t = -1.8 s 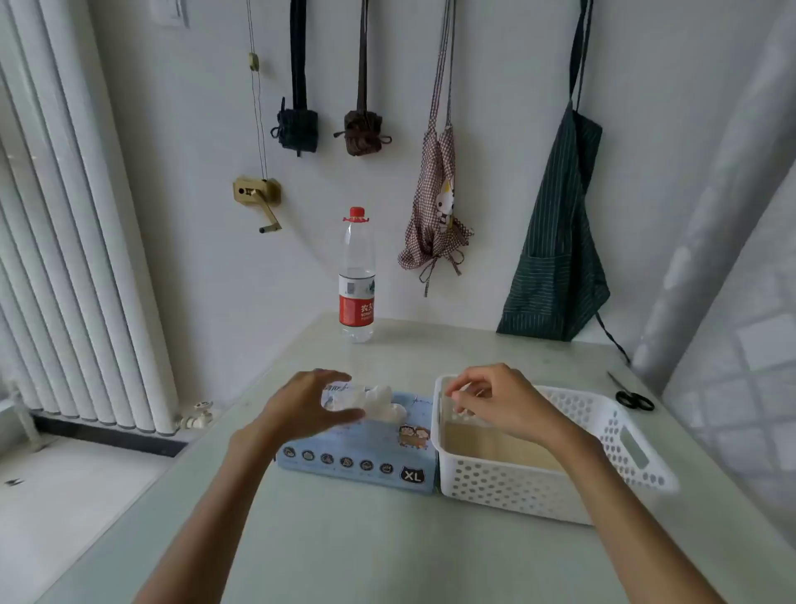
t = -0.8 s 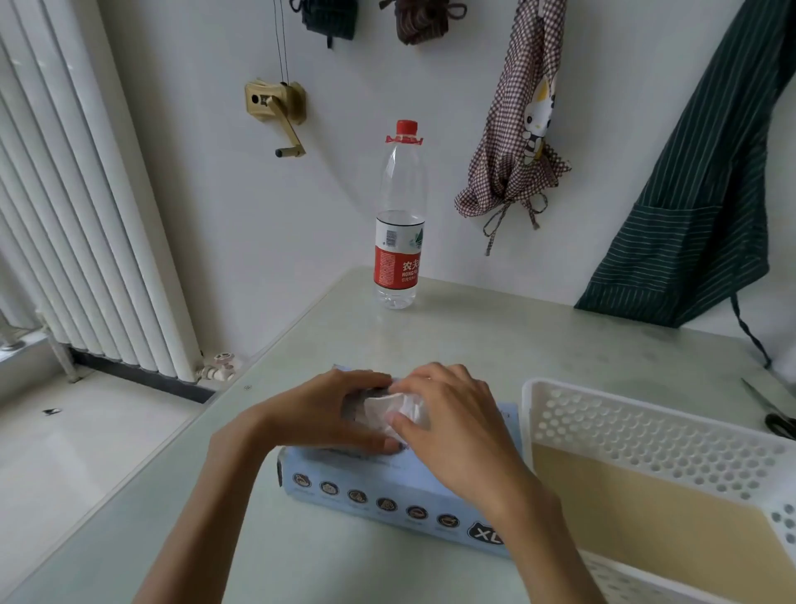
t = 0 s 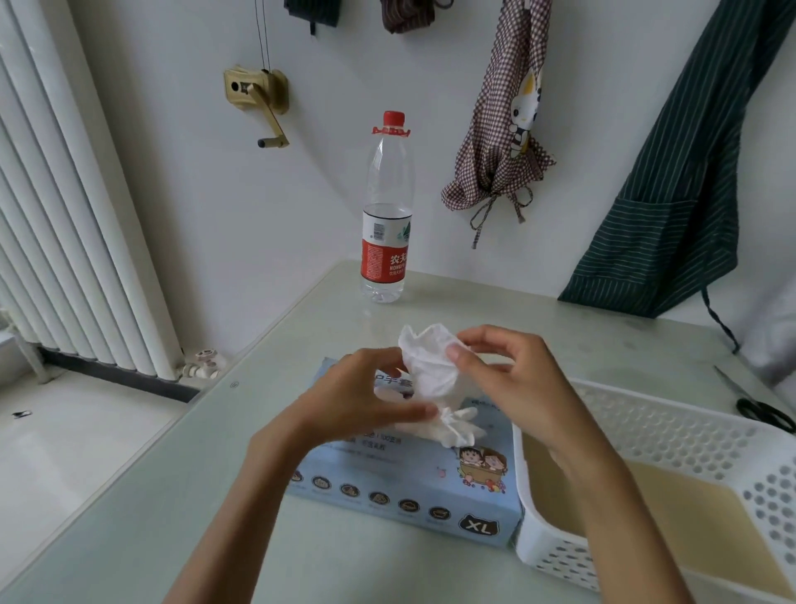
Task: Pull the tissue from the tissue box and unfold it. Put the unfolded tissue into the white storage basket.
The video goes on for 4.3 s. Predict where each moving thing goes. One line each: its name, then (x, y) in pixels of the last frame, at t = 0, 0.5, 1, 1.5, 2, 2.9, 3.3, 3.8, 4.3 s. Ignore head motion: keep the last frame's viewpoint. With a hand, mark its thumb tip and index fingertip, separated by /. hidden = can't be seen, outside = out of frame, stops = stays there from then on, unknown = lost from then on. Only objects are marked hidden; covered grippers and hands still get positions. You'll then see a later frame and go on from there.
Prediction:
white disposable glove: (433, 364) (448, 322) (465, 328) (508, 341) (663, 284) (681, 471) (654, 498) (629, 495) (622, 495)
left hand: (442, 406)/(434, 371) (429, 307)/(427, 305) (463, 348)/(464, 336) (501, 313)/(489, 293) (554, 246)/(548, 253) (621, 365)/(612, 366) (609, 420)/(624, 406) (570, 466)/(555, 453) (554, 438)/(552, 438)
right hand: (451, 340)/(446, 345) (433, 347)/(459, 260) (484, 275)/(492, 256) (531, 321)/(529, 301) (774, 240)/(753, 241) (788, 448)/(795, 462) (767, 487)/(751, 471) (695, 556)/(651, 470) (688, 563)/(654, 468)

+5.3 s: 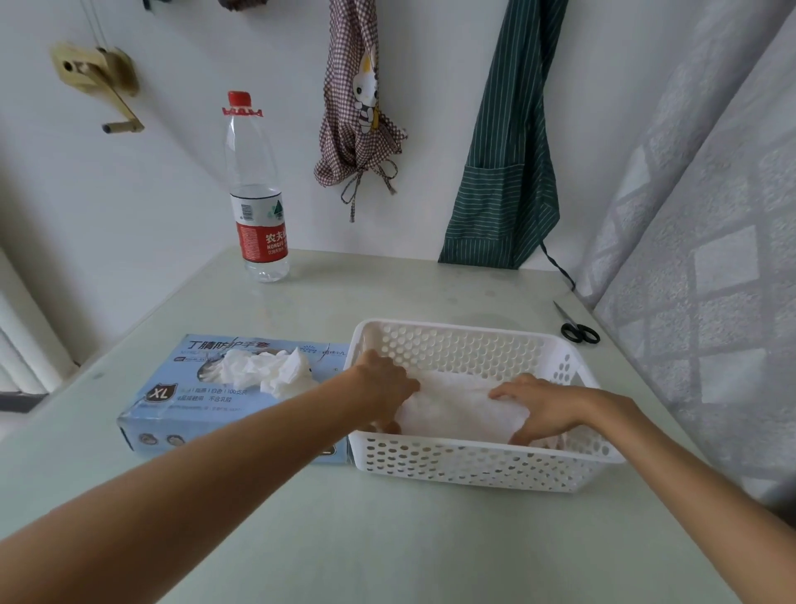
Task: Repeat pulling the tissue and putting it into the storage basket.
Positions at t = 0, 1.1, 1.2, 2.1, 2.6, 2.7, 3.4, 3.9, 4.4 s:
white disposable glove: (264, 371) (314, 325) (311, 343) (373, 298) (431, 303) (425, 318) (438, 270) (462, 402) (457, 407)
left hand: (397, 428)/(421, 381) (253, 349)/(256, 333) (252, 324)/(265, 301) (330, 332)/(345, 333) (407, 285)/(411, 286) (396, 279)/(404, 286) (335, 212)/(345, 243) (441, 346)/(438, 330) (400, 395)/(408, 380)
right hand: (507, 447)/(487, 390) (312, 278)/(316, 290) (312, 281)/(314, 291) (413, 279)/(407, 264) (466, 192)/(450, 204) (474, 209)/(460, 229) (506, 208)/(502, 249) (523, 359)/(529, 353) (514, 403)/(492, 376)

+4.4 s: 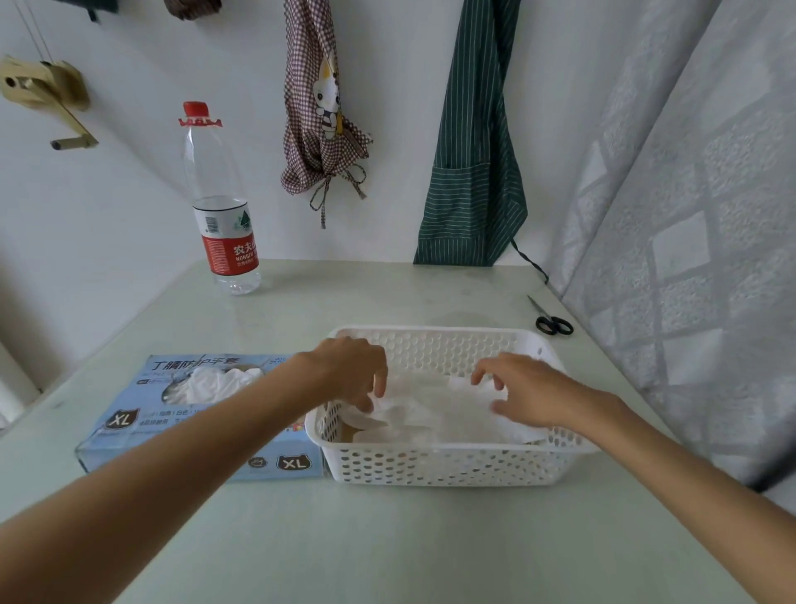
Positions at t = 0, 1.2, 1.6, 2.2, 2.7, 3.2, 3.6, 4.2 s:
white disposable glove: (435, 408) (442, 410) (408, 408) stops
white disposable glove: (214, 384) (214, 384) (214, 384) (162, 383) (161, 361) (183, 385) (222, 390) (211, 352)
left hand: (377, 401)/(385, 385) (397, 444)/(406, 384) (316, 369)/(334, 361) (167, 437)/(192, 361) (182, 422)/(189, 376) (180, 385)/(175, 365) (209, 391)/(218, 367) (187, 385)/(192, 373)
right hand: (490, 401)/(468, 375) (489, 452)/(465, 385) (432, 368)/(415, 353) (211, 349)/(218, 345) (248, 315)/(252, 303) (192, 375)/(191, 354) (280, 389)/(265, 383) (274, 288)/(278, 288)

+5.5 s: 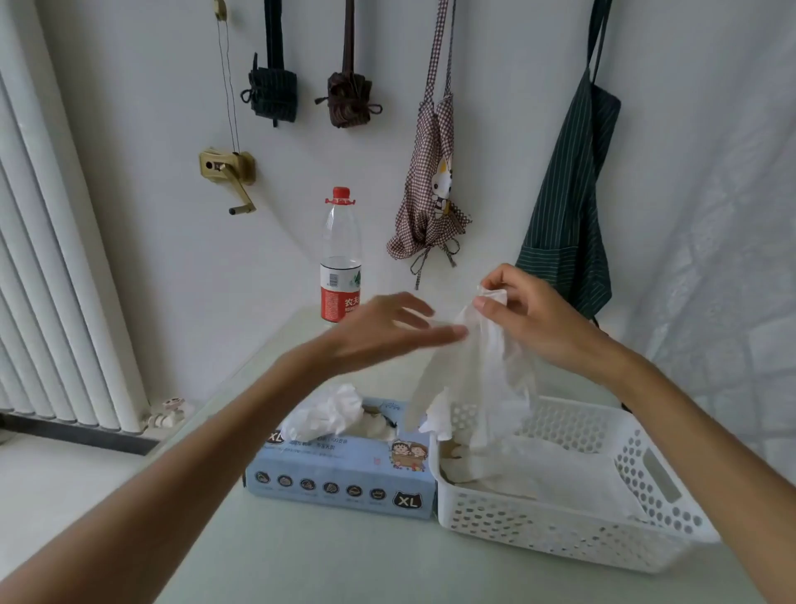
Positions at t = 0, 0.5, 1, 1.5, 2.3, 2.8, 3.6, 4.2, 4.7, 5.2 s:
white disposable glove: (479, 374) (562, 393) (582, 355) (540, 463) (535, 469) stops
white disposable glove: (323, 413) (323, 413) (323, 413) (323, 413) (323, 413) (323, 413) (323, 413) (323, 413) (327, 369) (359, 375)
left hand: (469, 333)/(443, 325) (509, 361)/(508, 379) (508, 317)/(511, 340) (502, 405)/(515, 387) (506, 483)/(503, 433) (511, 468)/(513, 444) (544, 472)/(508, 440) (325, 389)/(329, 372) (285, 424)/(290, 383) (361, 374)/(354, 332)
right hand: (471, 297)/(475, 298) (609, 369)/(600, 366) (655, 313)/(636, 322) (603, 421)/(600, 425) (570, 512)/(556, 461) (578, 495)/(561, 470) (551, 494)/(539, 476) (395, 398)/(395, 391) (344, 339)/(348, 345) (386, 318)/(388, 316)

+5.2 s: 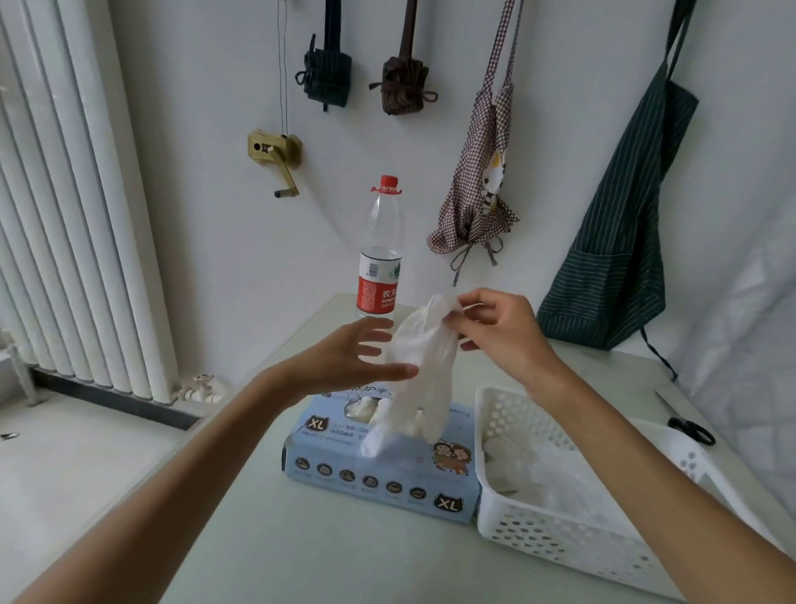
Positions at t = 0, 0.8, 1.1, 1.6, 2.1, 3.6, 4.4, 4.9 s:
white disposable glove: (417, 371) (601, 377) (661, 348) (615, 399) (596, 475) (595, 494) (554, 484) (554, 484)
left hand: (413, 370)/(403, 326) (553, 342)/(551, 344) (569, 314)/(572, 324) (544, 313)/(544, 311) (568, 418)/(568, 405) (529, 516)/(554, 457) (398, 438)/(373, 385) (387, 441)/(366, 384)
right hand: (443, 314)/(443, 311) (652, 305)/(640, 310) (722, 298)/(712, 315) (671, 356)/(661, 368) (653, 445)/(649, 435) (635, 554)/(590, 467) (454, 387)/(449, 391) (403, 398)/(405, 396)

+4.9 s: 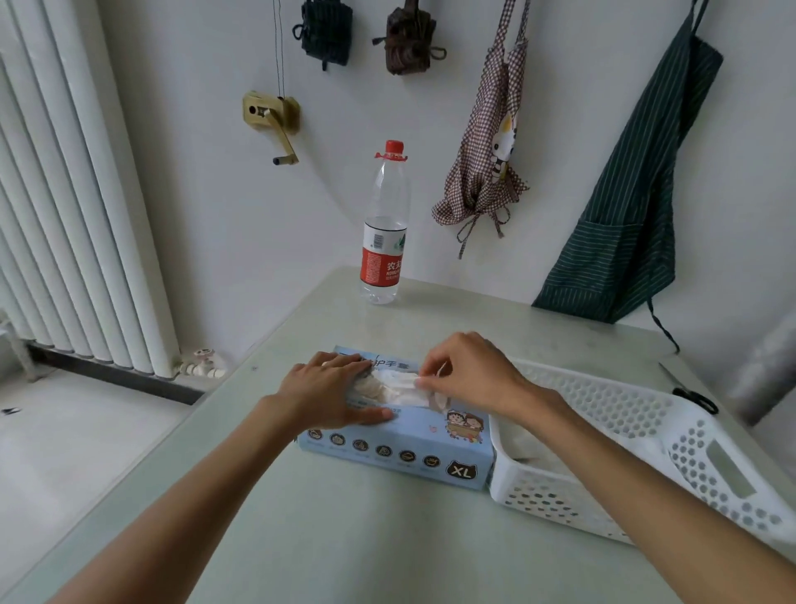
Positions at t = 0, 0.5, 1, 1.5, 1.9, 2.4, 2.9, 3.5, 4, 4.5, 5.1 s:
white disposable glove: (400, 387) (421, 343) (444, 330) (552, 317) (639, 355) (618, 360) (644, 322) (591, 448) (579, 447) (566, 446) (571, 450)
left hand: (400, 411)/(376, 356) (396, 413)/(376, 365) (462, 297)/(444, 297) (580, 269)/(555, 279) (626, 270)/(617, 289) (576, 283)/(576, 294) (588, 279)/(587, 298) (588, 393)/(589, 376) (562, 395)/(559, 375) (522, 437)/(518, 408) (525, 437)/(528, 427)
right hand: (415, 368)/(417, 367) (459, 268)/(463, 274) (515, 259)/(512, 268) (590, 325)/(577, 248) (716, 424)/(643, 342) (670, 345)/(662, 336) (735, 270)/(739, 309) (670, 412)/(662, 413) (659, 438)/(645, 420) (643, 498)/(604, 444) (627, 473)/(588, 442)

